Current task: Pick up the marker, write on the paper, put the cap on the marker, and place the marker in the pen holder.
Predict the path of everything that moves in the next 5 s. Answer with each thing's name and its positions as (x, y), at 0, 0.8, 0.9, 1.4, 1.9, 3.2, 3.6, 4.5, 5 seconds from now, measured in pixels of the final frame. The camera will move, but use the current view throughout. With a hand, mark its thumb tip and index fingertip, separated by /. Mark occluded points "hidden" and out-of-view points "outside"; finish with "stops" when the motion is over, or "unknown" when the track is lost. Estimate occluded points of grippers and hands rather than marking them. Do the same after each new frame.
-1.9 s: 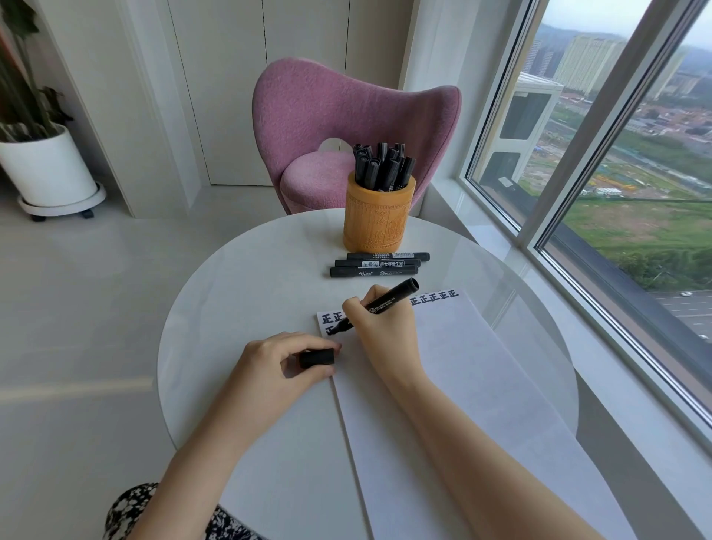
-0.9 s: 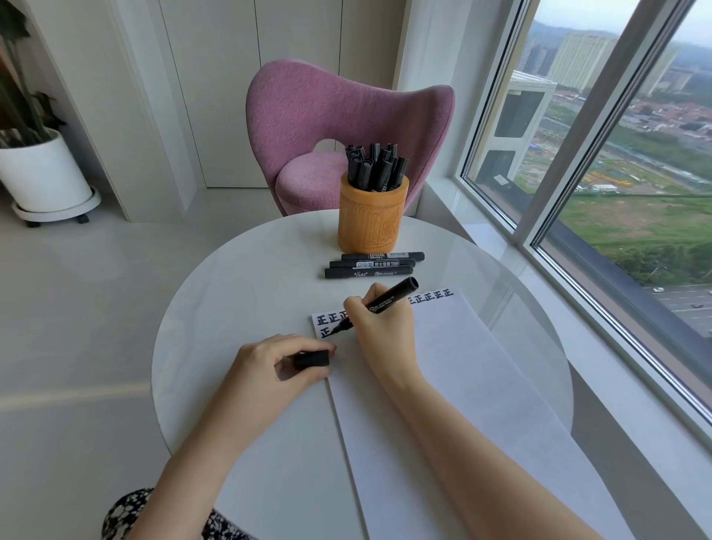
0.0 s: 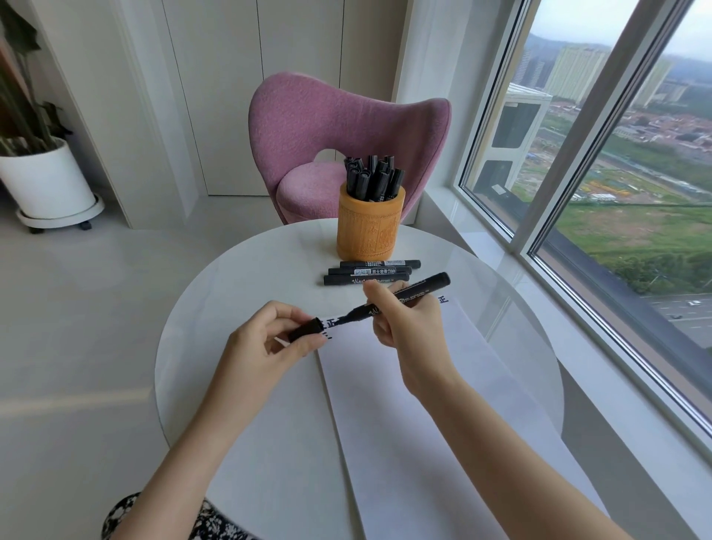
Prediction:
black marker: (395, 298) (385, 299) (379, 294) (363, 273) (418, 181) hidden hidden hidden hidden
black marker: (363, 279) (363, 279) (363, 279) (363, 279) (363, 279) (383, 255) (410, 247) (378, 278) (391, 294)
black marker cap: (305, 330) (336, 322) (333, 318) (333, 275) (402, 215) hidden hidden hidden hidden
black marker cap: (336, 279) (336, 279) (336, 279) hidden hidden (336, 277) (348, 285) (316, 312) (318, 365)
left hand: (326, 338)/(310, 325) (359, 327)/(352, 319) (358, 315)/(355, 304) (357, 271)/(359, 281) (352, 272)/(358, 269) (343, 275)/(347, 267) (353, 280)/(362, 276) (351, 294)/(337, 300) (345, 376)/(349, 350)
right hand: (367, 289)/(400, 308) (356, 287)/(390, 311) (355, 270)/(385, 309) (369, 285)/(372, 264) (410, 179)/(421, 174) (413, 186)/(408, 197) (360, 255)/(377, 270) (350, 275)/(364, 289) (344, 288)/(364, 315)

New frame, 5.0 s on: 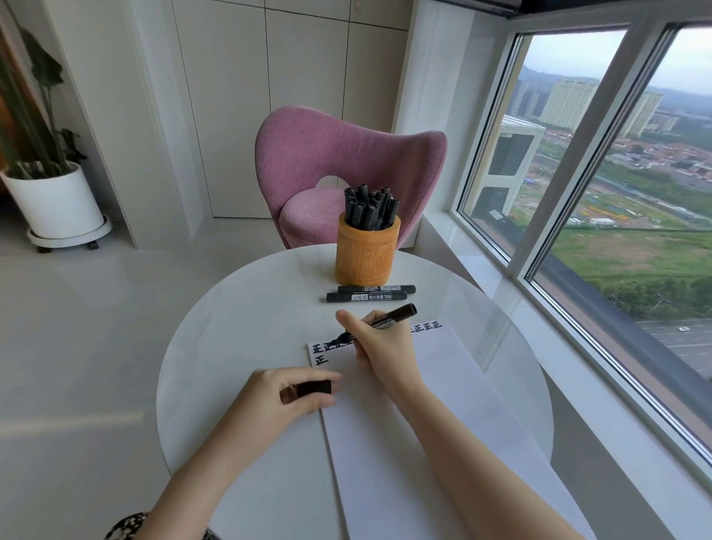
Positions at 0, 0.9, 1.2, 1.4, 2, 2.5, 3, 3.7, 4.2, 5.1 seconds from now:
black marker: (376, 324) (370, 331) (372, 331) (375, 330) (374, 332) (374, 332) (372, 332) (374, 332) (376, 332) (401, 319)
black marker cap: (314, 387) (313, 389) (313, 389) (313, 389) (313, 390) (313, 390) (313, 390) (313, 390) (314, 390) (301, 362)
left hand: (339, 399)/(344, 373) (334, 400)/(340, 382) (334, 400)/(340, 381) (334, 400)/(340, 383) (336, 400)/(340, 382) (334, 400)/(338, 383) (334, 401)/(341, 385) (334, 402)/(341, 380) (335, 401)/(342, 380) (325, 370)/(327, 349)
right hand: (340, 313)/(359, 339) (348, 326)/(360, 343) (351, 325)/(360, 340) (354, 325)/(361, 342) (354, 331)/(365, 344) (354, 330)/(361, 342) (349, 329)/(358, 343) (350, 331)/(360, 346) (354, 333)/(365, 344) (368, 302)/(403, 327)

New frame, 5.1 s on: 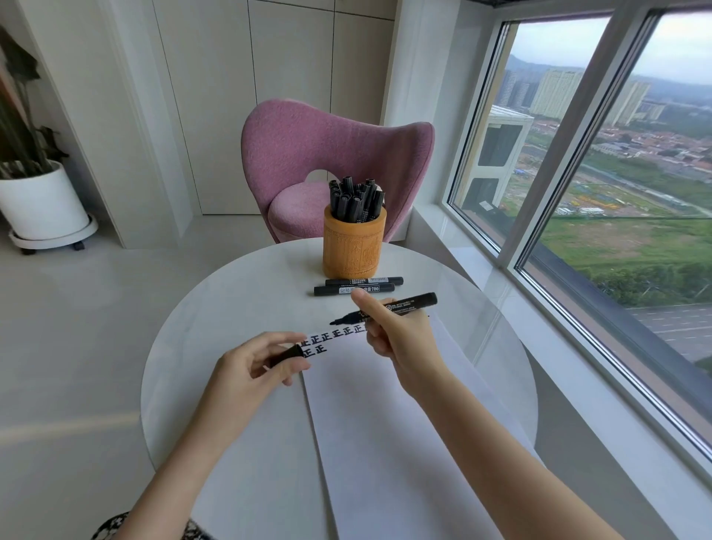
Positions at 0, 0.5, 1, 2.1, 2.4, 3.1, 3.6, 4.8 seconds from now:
black marker: (386, 310) (381, 321) (366, 328) (384, 242) (401, 195) (375, 196) hidden hidden
black marker: (354, 289) (354, 289) (354, 289) (354, 289) (354, 289) (355, 289) (351, 267) (385, 289)
black marker cap: (286, 355) (308, 351) (318, 349) (369, 272) (376, 221) hidden hidden hidden
black marker cap: (326, 291) (326, 291) (326, 291) (326, 291) (326, 291) (327, 292) (327, 282) (296, 330)
left hand: (310, 362)/(312, 342) (332, 359)/(316, 345) (343, 355)/(330, 349) (339, 292)/(340, 293) (319, 302)/(327, 288) (329, 296)/(330, 281) (324, 283)/(327, 281) (318, 324)/(323, 321)
right hand: (353, 294)/(388, 318) (351, 311)/(368, 324) (342, 322)/(371, 336) (381, 231)/(391, 224) (405, 190)/(431, 162) (375, 198)/(370, 189) (405, 215)/(404, 243) (375, 276)/(352, 286)

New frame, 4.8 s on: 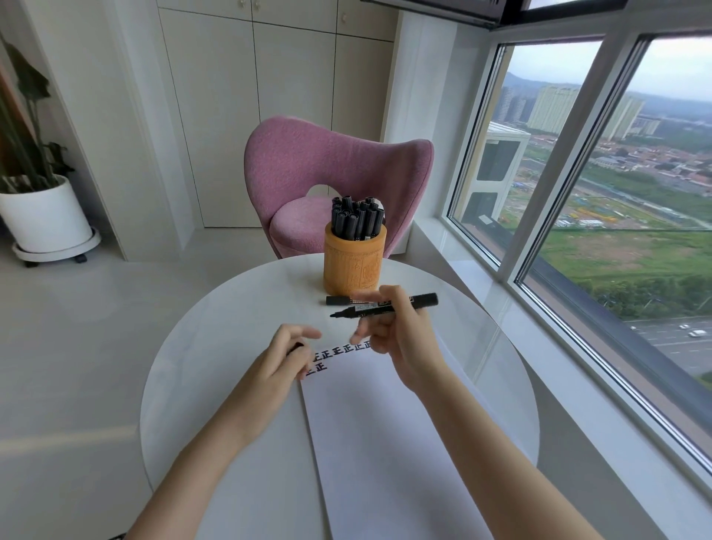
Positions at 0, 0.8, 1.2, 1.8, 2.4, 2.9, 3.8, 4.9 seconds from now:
black marker: (385, 307) (370, 335) stops
black marker cap: (296, 349) (315, 405) stops
left hand: (318, 343)/(323, 340) (337, 416)/(348, 398) stops
right hand: (375, 295)/(352, 304) (347, 331)/(353, 347) (344, 332)/(351, 348) (347, 332)/(354, 347) (346, 340)/(356, 351) (347, 337)/(359, 349) (343, 339)/(355, 351) (349, 340)/(358, 349)

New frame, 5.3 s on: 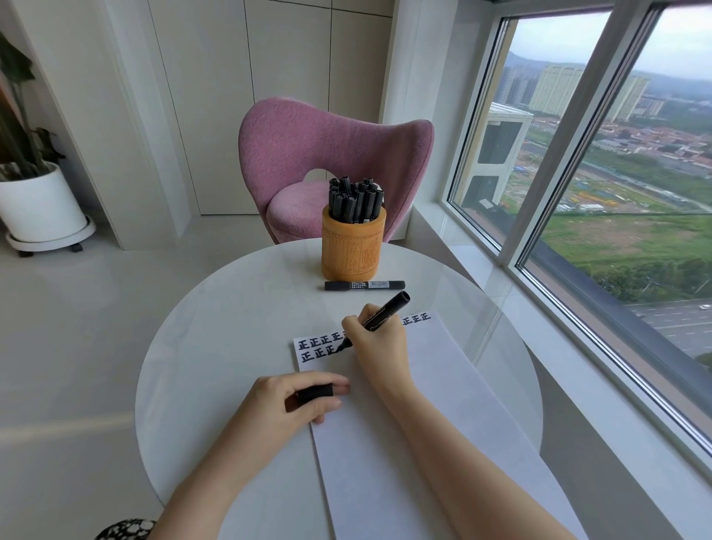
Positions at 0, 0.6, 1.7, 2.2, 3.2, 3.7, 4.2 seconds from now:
black marker: (375, 321) (396, 312) (370, 330) (343, 304) (371, 186) (365, 183) (363, 185)
black marker cap: (316, 392) (303, 356) (322, 353) (311, 297) hidden hidden hidden
left hand: (337, 402)/(351, 383) (309, 354)/(325, 335) (336, 350)/(337, 347) (327, 289)/(329, 301) (323, 293)/(330, 279) (325, 275)/(328, 259) (346, 211)/(331, 181)
right hand: (352, 324)/(359, 333) (371, 294)/(377, 317) (348, 315)/(376, 343) (341, 313)/(350, 298) (369, 190)/(379, 153) (367, 194)/(370, 160) (363, 196)/(369, 164)

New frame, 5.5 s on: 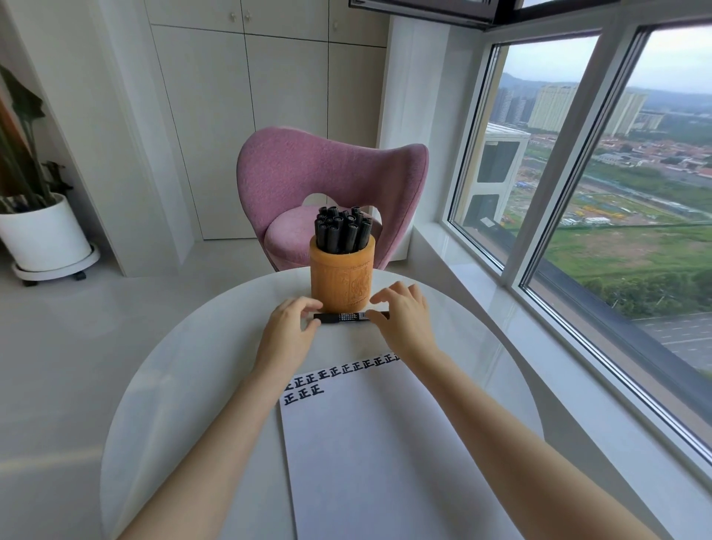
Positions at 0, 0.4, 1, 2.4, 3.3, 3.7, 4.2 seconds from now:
black marker: (350, 316) (350, 312) (356, 330) (368, 352) (360, 356) stops
black marker cap: (326, 318) (320, 318) (322, 350) (295, 429) stops
left hand: (314, 319)/(322, 306) (332, 324)/(328, 305) (344, 335)/(344, 350) (317, 440)/(323, 421) stops
right hand: (369, 307)/(373, 296) (359, 309)/(361, 307) (338, 323)/(351, 335) (342, 350)/(354, 367) (335, 352)/(349, 371) (343, 350)/(353, 367) (339, 358)/(353, 371)

